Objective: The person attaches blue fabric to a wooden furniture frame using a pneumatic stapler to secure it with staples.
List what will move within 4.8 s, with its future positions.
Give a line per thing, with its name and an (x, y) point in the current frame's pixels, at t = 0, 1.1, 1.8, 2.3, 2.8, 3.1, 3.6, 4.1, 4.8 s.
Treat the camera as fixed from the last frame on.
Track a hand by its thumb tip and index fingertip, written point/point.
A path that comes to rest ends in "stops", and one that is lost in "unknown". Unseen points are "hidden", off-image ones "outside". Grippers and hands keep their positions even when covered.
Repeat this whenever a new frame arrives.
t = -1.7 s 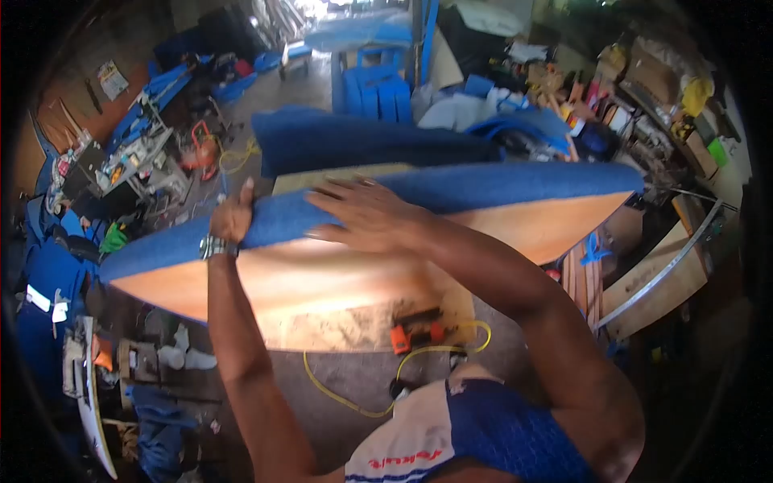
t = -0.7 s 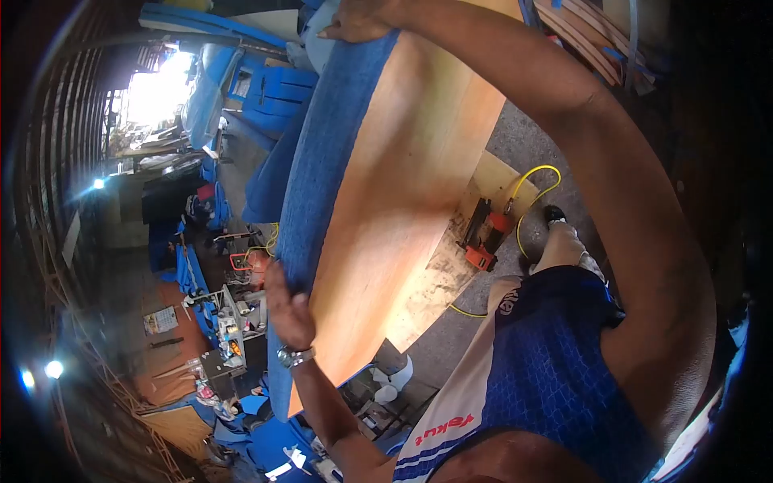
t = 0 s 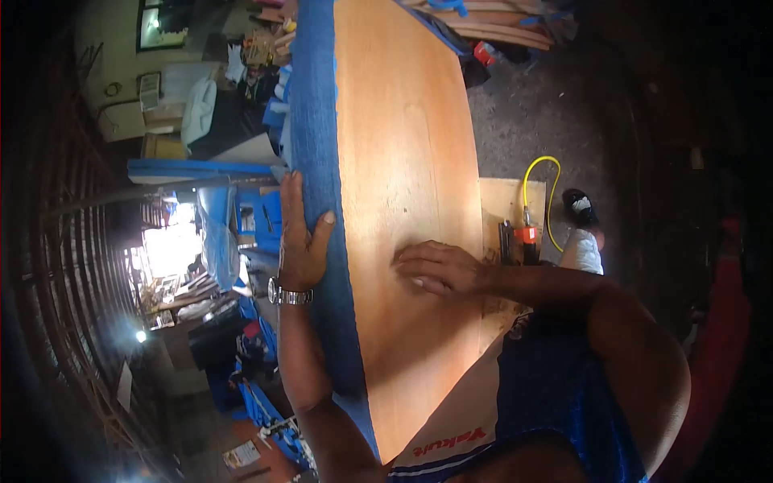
wooden panel with blue fabric: (386, 211) (364, 140) (359, 150) (364, 142) (377, 93) (373, 71) (371, 75) (381, 86) (390, 141)
left hand: (327, 214)/(295, 177) (289, 85)/(298, 67) (298, 120)/(313, 104) (316, 88)/(304, 61) (293, 31)/(310, 41) outside (290, 25)/(296, 25) (323, 51)/(316, 27) (308, 92)/(304, 72)
right hand: (419, 280)/(403, 268) (318, 83)/(337, 99) (336, 87)/(345, 109) (340, 82)/(341, 105) (329, 9)/(334, 31) (337, 13)/(337, 33) (331, 15)/(340, 31) (336, 54)/(350, 62) (531, 232)/(530, 231)

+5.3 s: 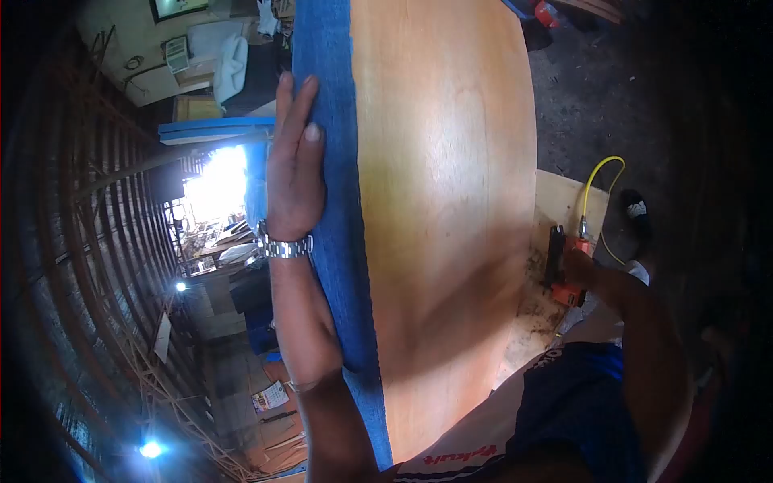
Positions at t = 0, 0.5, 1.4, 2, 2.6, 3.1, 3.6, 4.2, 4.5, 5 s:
orange pneumatic stapler: (568, 268) (588, 240) (456, 95) (437, 94) (465, 101) (447, 105) (442, 122) (450, 112) (441, 119) (443, 129)
wooden panel with blue fabric: (417, 211) (425, 176) (412, 160) (414, 164) (419, 180) (414, 183) (416, 187) hidden hidden hidden
left hand: (314, 124)/(309, 81) (317, 97)/(315, 59) (339, 119)/(348, 74) (342, 119)/(349, 73) (326, 111)/(285, 73) (344, 123)/(285, 84) (349, 125)/(288, 80) unknown
right hand: (569, 277)/(570, 274) (597, 253)/(592, 230) (483, 115)/(482, 89) (470, 112)/(465, 92) (484, 126)/(483, 106) (470, 129)/(468, 111) (467, 133)/(471, 112) (472, 139)/(471, 119) (466, 140)/(468, 125) (473, 149)/(476, 130)

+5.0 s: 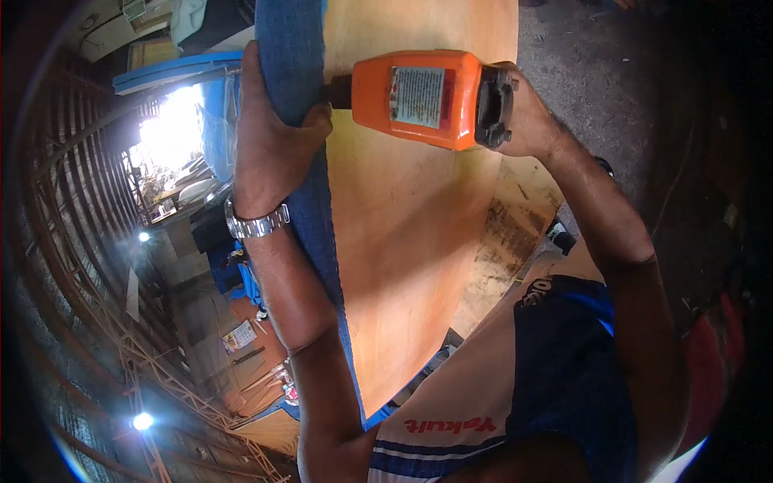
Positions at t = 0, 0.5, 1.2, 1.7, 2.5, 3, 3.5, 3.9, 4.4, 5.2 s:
orange pneumatic stapler: (420, 99) (433, 104) (418, 116) (433, 129) (497, 159) (553, 201) (533, 208) (525, 214) stops
wooden panel with blue fabric: hidden (389, 180) (384, 181) (388, 190) (385, 173) (330, 247) (314, 258) (318, 246) (366, 287) (354, 302)
right hand: (451, 126)/(457, 106) (462, 135)/(470, 118) (448, 138)/(445, 114) (462, 155)/(446, 109) (519, 192)/(517, 157) (561, 221)/(541, 209) (535, 217)/(528, 214) (524, 220)/(508, 201) (352, 245)/(305, 223) (258, 221)/(267, 176)

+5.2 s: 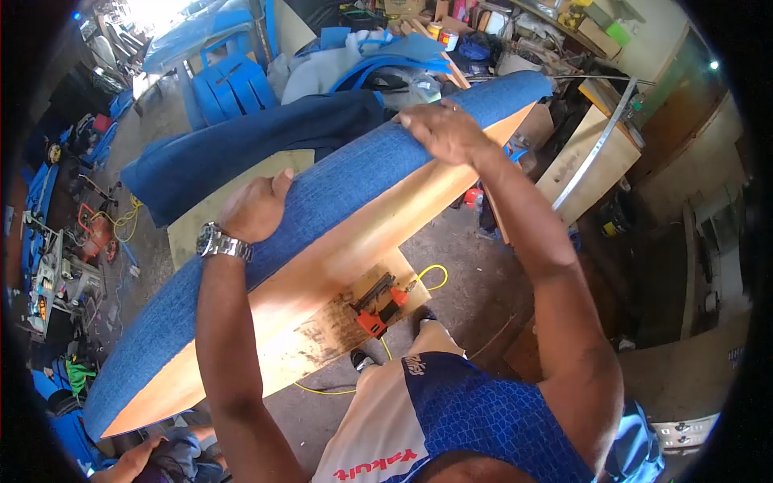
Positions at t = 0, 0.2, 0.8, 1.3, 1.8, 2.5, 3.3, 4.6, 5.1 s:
wooden panel with blue fabric: (332, 242) (346, 227) (394, 202) (355, 242) (321, 291) (189, 379) (214, 330) (207, 348) (200, 362)
left hand: (288, 171)/(272, 197) (296, 166)/(272, 180) (385, 118)/(366, 138) (397, 110)/(363, 111) (204, 273)/(177, 263) (101, 393)/(91, 380) (83, 362)/(101, 367) (125, 334)/(129, 329) (125, 336)/(128, 329)
right hand: (404, 121)/(404, 115) (389, 112)/(405, 121) (448, 161)/(427, 127) (466, 79)/(457, 77) (465, 73)/(465, 80) (290, 171)/(304, 160) (287, 179)/(303, 166) (375, 119)/(381, 115) (371, 112)/(376, 107)

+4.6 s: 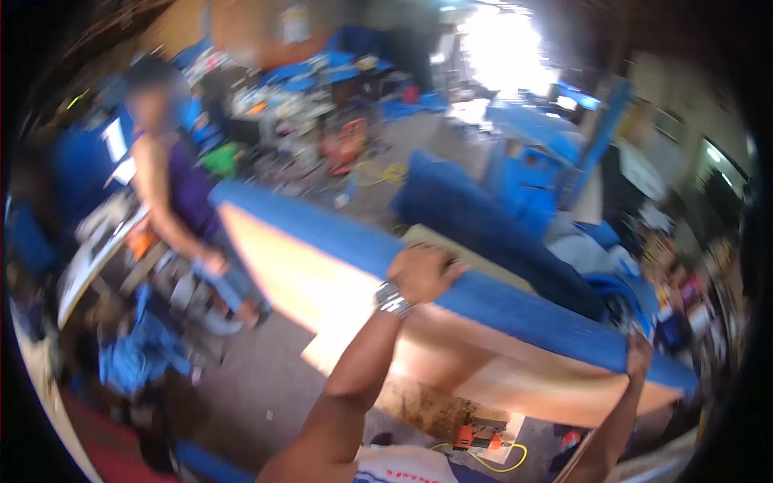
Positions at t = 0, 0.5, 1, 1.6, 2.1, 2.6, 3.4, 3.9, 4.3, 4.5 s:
orange pneumatic stapler: (478, 436) (478, 436) (478, 436) (478, 436) (478, 436) (478, 436) (491, 435) (568, 445) (604, 437) (609, 428)
wooden panel with blue fabric: (435, 332) (402, 327) (411, 330) (540, 376) (626, 392) (643, 395) (648, 397) (641, 401) stops
left hand: (465, 266)/(451, 262) (457, 265)/(448, 261) (458, 263)/(448, 261) (486, 280)/(476, 263) (641, 374)/(654, 350) (673, 362)/(671, 353) (676, 367)/(679, 367) (670, 372)/(672, 373) stops
right hand: (631, 334)/(632, 334) (633, 329)/(632, 327) (633, 331)/(632, 327) (576, 430)/(591, 419) (624, 433)/(636, 422) (579, 426)/(577, 423) (491, 447)/(493, 444) (569, 455)/(568, 452) (598, 449)/(603, 445) (602, 441)/(609, 437)

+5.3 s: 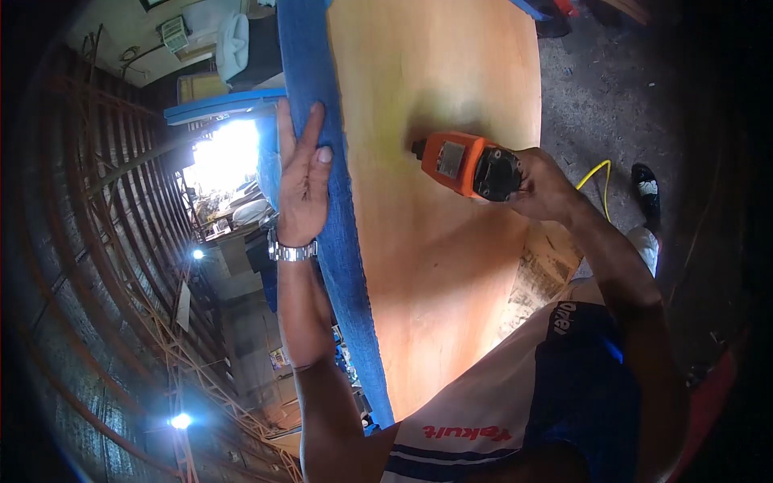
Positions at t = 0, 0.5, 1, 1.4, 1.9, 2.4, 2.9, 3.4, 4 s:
orange pneumatic stapler: (463, 165) (464, 172) (428, 162) (424, 167) (449, 139) (448, 144) (435, 159) (421, 161) (434, 165)
wooden panel with blue fabric: (417, 205) (411, 199) (407, 194) (408, 195) (362, 209) (383, 212) (406, 207) (409, 211) (411, 221)
left hand: (322, 148)/(315, 115) (330, 161)/(336, 122) (336, 164)/(344, 119) (339, 165)/(344, 118) (341, 164)/(335, 122) (336, 165)/(281, 122) (339, 166)/(283, 126) (343, 168)/(290, 126) (327, 186)/(285, 143)
right hand: (490, 183)/(485, 171) (495, 208)/(474, 154) (461, 175)/(458, 150) (460, 175)/(459, 149) (455, 165)/(442, 137) (471, 176)/(463, 152) (466, 180)/(445, 154) (454, 158)/(435, 155) (460, 175)/(442, 151)

